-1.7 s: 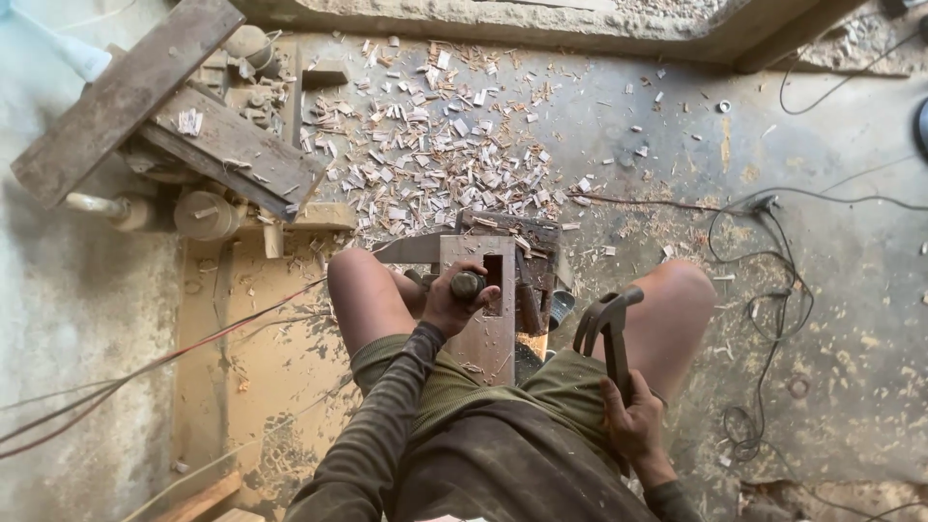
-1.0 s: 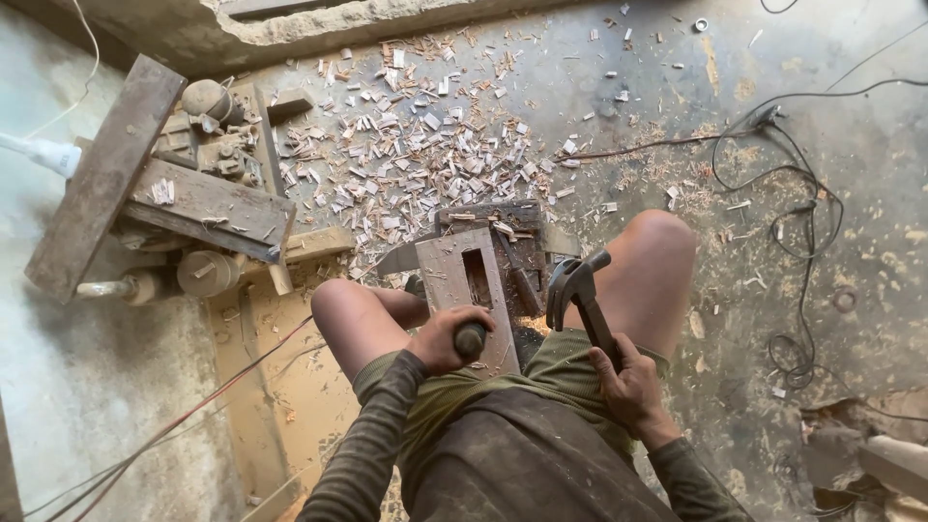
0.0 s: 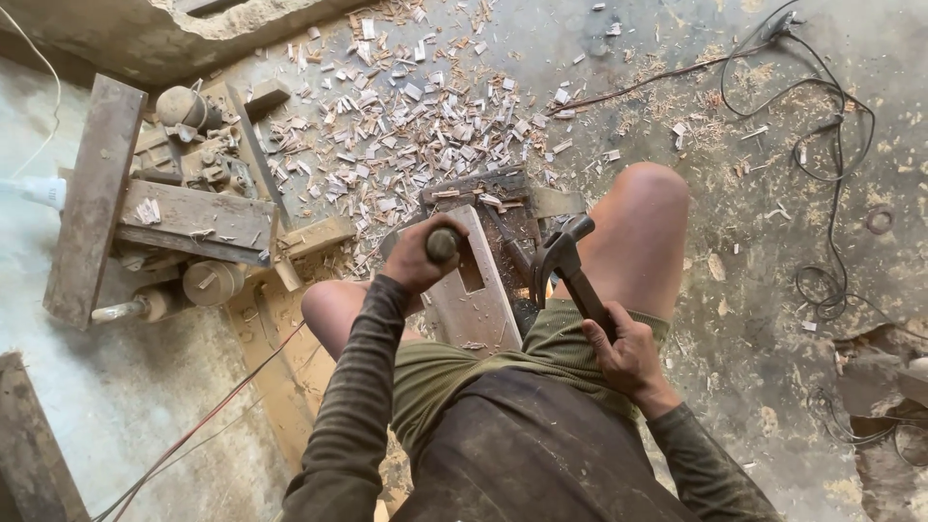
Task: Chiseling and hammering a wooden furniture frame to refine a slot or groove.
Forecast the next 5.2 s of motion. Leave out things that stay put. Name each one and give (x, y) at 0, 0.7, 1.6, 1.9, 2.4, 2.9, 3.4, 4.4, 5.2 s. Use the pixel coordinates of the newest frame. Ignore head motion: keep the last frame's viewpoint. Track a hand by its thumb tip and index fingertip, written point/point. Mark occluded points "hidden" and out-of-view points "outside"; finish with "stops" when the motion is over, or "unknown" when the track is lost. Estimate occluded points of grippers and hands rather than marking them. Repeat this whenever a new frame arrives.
claw hammer: (576, 280) (574, 281) (501, 311) (495, 294) (568, 270) (599, 256) (542, 246) (502, 306) (586, 274)
chisel with round dark handle: (444, 246) (451, 293) (465, 301) (466, 284) (462, 290) (459, 273) (470, 295) stops
left hand: (458, 255)/(463, 236) (469, 309)/(474, 282) (485, 310)/(479, 287) (479, 288)/(478, 278) (476, 302)/(477, 282) (472, 285)/(470, 261) (487, 300)/(481, 280) (488, 299)/(486, 276) (498, 296)/(481, 266)
right hand: (587, 325)/(589, 319) (583, 324)/(584, 319) (531, 347)/(553, 343) (531, 352)/(543, 340) (570, 332)/(573, 329) (598, 305)/(591, 321) (551, 308)/(557, 308) (529, 341)/(538, 330) (581, 315)/(589, 308)

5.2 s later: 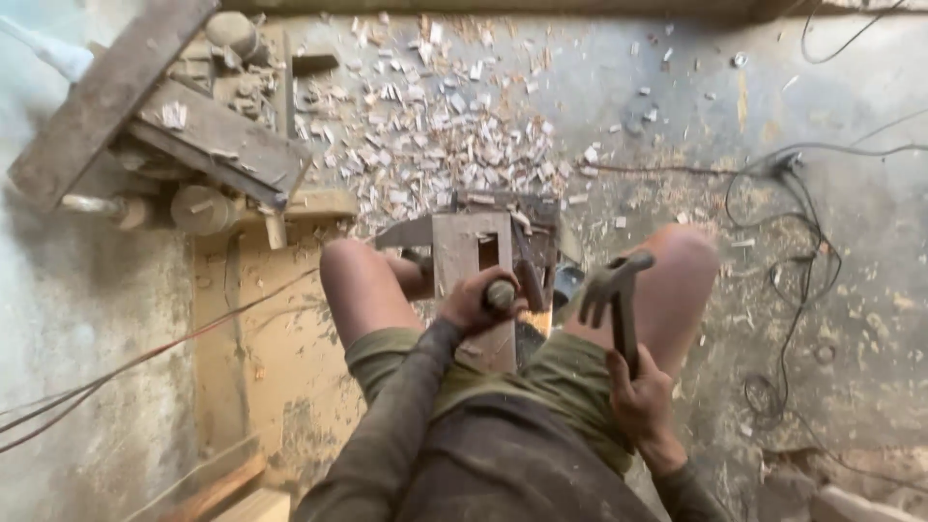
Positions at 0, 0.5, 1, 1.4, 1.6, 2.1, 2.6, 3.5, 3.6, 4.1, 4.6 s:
claw hammer: (622, 309) (634, 302) (635, 296) (630, 293) (630, 294) (629, 299) (630, 302) (655, 283) (533, 291) (615, 315) (593, 303)
chisel with round dark handle: (499, 296) (496, 307) (475, 243) (441, 206) (463, 214) (476, 219) (492, 259) (490, 284) (490, 286) (490, 284) (496, 232)
left hand: (525, 307)/(516, 273) (530, 308)/(516, 294) (500, 257)/(491, 259) (454, 198)/(446, 195) (493, 208)/(487, 209) (509, 216)/(493, 216) (515, 274)/(512, 253) (514, 288)/(509, 280) (513, 292)/(515, 270) (514, 291)/(509, 284) (516, 226)/(507, 215)
right hand: (609, 346)/(614, 342) (623, 341)/(615, 355) (623, 340)/(612, 354) (623, 331)/(613, 345) (622, 330)/(612, 349) (623, 334)/(615, 352) (622, 339)/(615, 356) (581, 349)/(571, 340) (539, 342)/(548, 341) (539, 353)/(553, 349) (588, 345)/(591, 349)

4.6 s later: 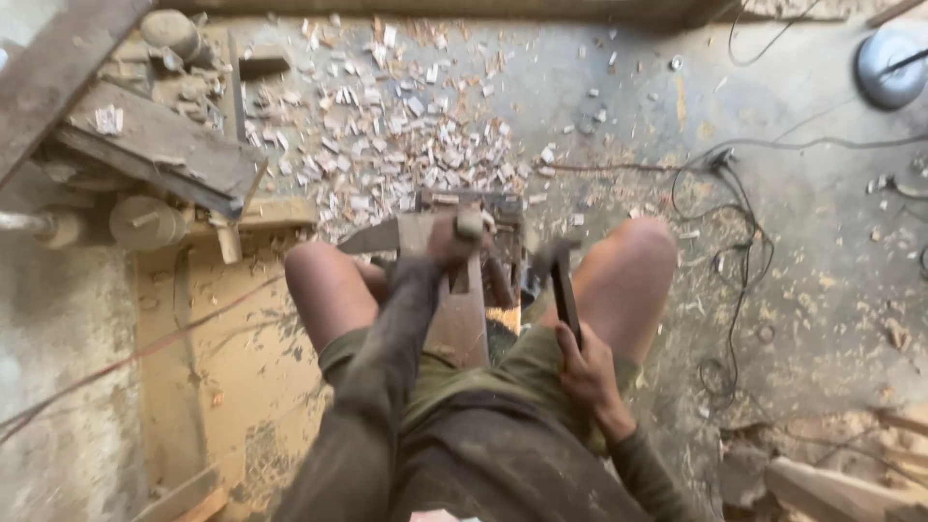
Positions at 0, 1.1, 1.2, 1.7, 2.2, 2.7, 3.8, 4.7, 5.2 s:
claw hammer: (563, 287) (752, 180) (753, 266) (566, 277) (597, 290) (589, 288) (573, 278) (542, 256) (562, 277)
chisel with round dark handle: (465, 229) (469, 256) (467, 258) (474, 221) (453, 229) (444, 242) (472, 267) (482, 267) (448, 213)
left hand: (485, 222)/(476, 212) (490, 262)/(486, 255) (490, 262)/(485, 255) (496, 231)/(486, 204) (472, 240)/(452, 211) (474, 239)/(452, 224) (487, 280)/(484, 254) (493, 288)/(499, 251) (478, 210)/(473, 216)
right hand: (560, 327)/(563, 333) (651, 272)/(615, 261) (580, 275)/(568, 268) (560, 319)/(559, 332) (595, 321)/(581, 338) (587, 316)/(575, 336) (573, 311)/(566, 329) (553, 312)/(560, 308) (564, 315)/(573, 321)

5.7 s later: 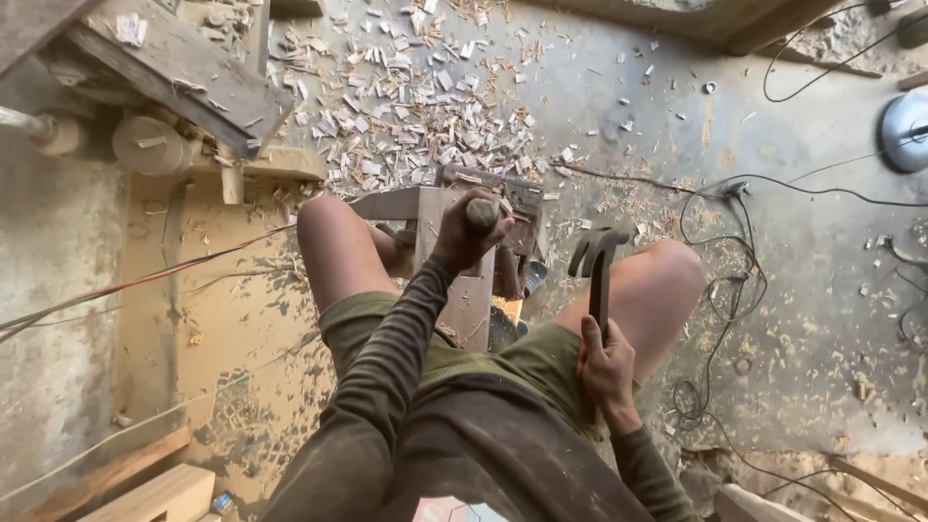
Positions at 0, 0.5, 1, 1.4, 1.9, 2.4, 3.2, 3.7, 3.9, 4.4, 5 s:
claw hammer: (599, 283) (599, 241) (530, 255) (795, 354) (575, 268) (597, 281) (590, 242) (763, 319) (557, 229) (618, 275) (607, 258)
chisel with round dark handle: (481, 215) (482, 227) (491, 230) (499, 227) (492, 226) (458, 226) (510, 215) (508, 219) (504, 212) (462, 154) (446, 186)
left hand: (511, 222)/(499, 207) (514, 235)/(500, 220) (517, 235)/(512, 217) (525, 236)/(512, 218) (517, 239)/(504, 227) (494, 226)/(479, 216) (534, 227)/(523, 207) (533, 230)/(523, 212) (530, 233)/(523, 212) (489, 138)/(472, 130) (451, 190)/(439, 155)
right hand: (588, 321)/(583, 341) (589, 292)/(580, 303) (545, 293)/(560, 295) (564, 285)/(573, 284) (568, 315)/(571, 327) (590, 321)/(580, 334) (556, 273)/(562, 270) (597, 255)/(602, 251) (552, 279)/(562, 287) (606, 290)/(592, 314) (595, 279)/(581, 299)

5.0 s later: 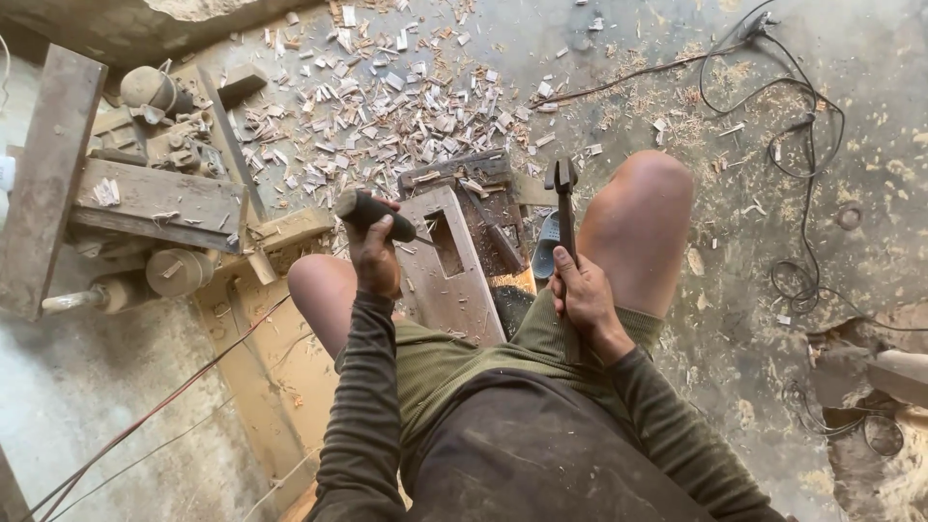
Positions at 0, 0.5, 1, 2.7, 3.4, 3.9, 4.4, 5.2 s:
claw hammer: (566, 225) (561, 233) (521, 240) hidden (449, 172) (446, 188) (450, 194) (607, 201)
chisel with round dark handle: (383, 219) (422, 203) (441, 223) (437, 199) (439, 196) (435, 197) (437, 200) (458, 274)
left hand: (388, 222)/(365, 193) (440, 214)/(425, 197) (466, 215)/(453, 210) (455, 195)/(447, 190) (456, 198)/(447, 195) (456, 202)/(442, 189) (462, 207)/(448, 198) (459, 287)/(462, 271)
right hand: (559, 251)/(555, 275) (554, 263)/(556, 287) (514, 286)/(522, 277) unknown

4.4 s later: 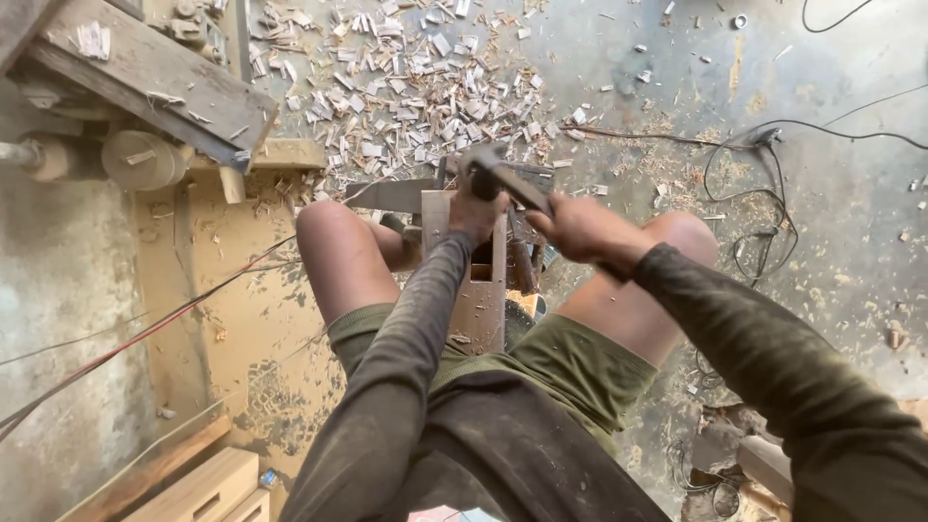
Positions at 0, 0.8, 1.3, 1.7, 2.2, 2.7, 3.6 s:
claw hammer: (521, 188) (671, 250) (679, 253) (691, 262) (675, 259) (688, 254) (518, 265)
chisel with round dark handle: (484, 184) (481, 265) (477, 256) (458, 229) (491, 248) (504, 274) (482, 250)
left hand: (509, 200)/(495, 185) (479, 278)/(486, 263) (476, 259)/(480, 255) (488, 210)/(475, 209) (524, 247)/(511, 242) (533, 277)/(521, 269) (513, 264)/(505, 253)
right hand: (539, 187)/(552, 211) (651, 287)/(643, 298) (654, 291)/(644, 300) (666, 293)/(652, 301) (653, 291)/(641, 301) (648, 315)/(636, 316) (533, 323)/(545, 310)

